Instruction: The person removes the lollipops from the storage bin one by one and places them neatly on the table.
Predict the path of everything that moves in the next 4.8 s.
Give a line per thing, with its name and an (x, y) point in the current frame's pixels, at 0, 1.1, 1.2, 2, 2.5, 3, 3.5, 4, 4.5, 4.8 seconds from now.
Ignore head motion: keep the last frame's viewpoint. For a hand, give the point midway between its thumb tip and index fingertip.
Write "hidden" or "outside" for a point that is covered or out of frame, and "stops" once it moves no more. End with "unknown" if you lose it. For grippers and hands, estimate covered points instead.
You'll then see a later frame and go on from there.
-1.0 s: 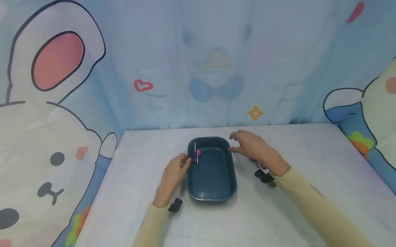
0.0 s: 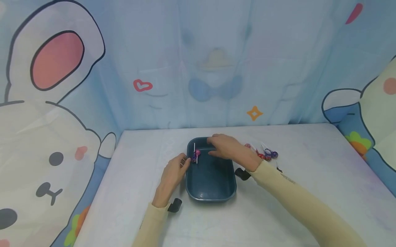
pink lollipop: (197, 154) (198, 154) (197, 155) (200, 157) (202, 157) (205, 158) (209, 159) (215, 157) (224, 155) (232, 155)
right hand: (220, 148) (210, 153) (210, 153) (211, 155) (214, 155) (216, 157) (220, 158) (227, 157) (235, 156) (242, 157)

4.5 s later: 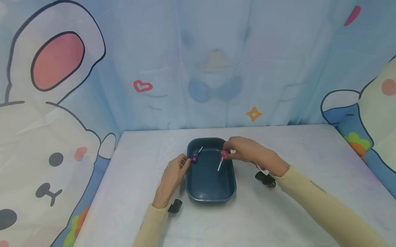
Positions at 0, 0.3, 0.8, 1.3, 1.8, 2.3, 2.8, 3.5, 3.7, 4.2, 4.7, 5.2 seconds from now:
pink lollipop: (223, 155) (232, 156) (250, 159) (252, 170) (253, 174) stops
right hand: (235, 157) (242, 157) (259, 159) (262, 169) (263, 171) (263, 172) (261, 164) (238, 155) (232, 155) (221, 154) (210, 154) (207, 157)

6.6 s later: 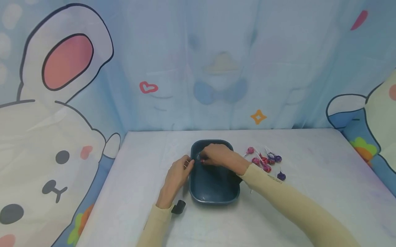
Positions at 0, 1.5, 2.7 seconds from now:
purple lollipop: (202, 161) (239, 149) (267, 159)
right hand: (213, 160) (248, 151) (277, 159)

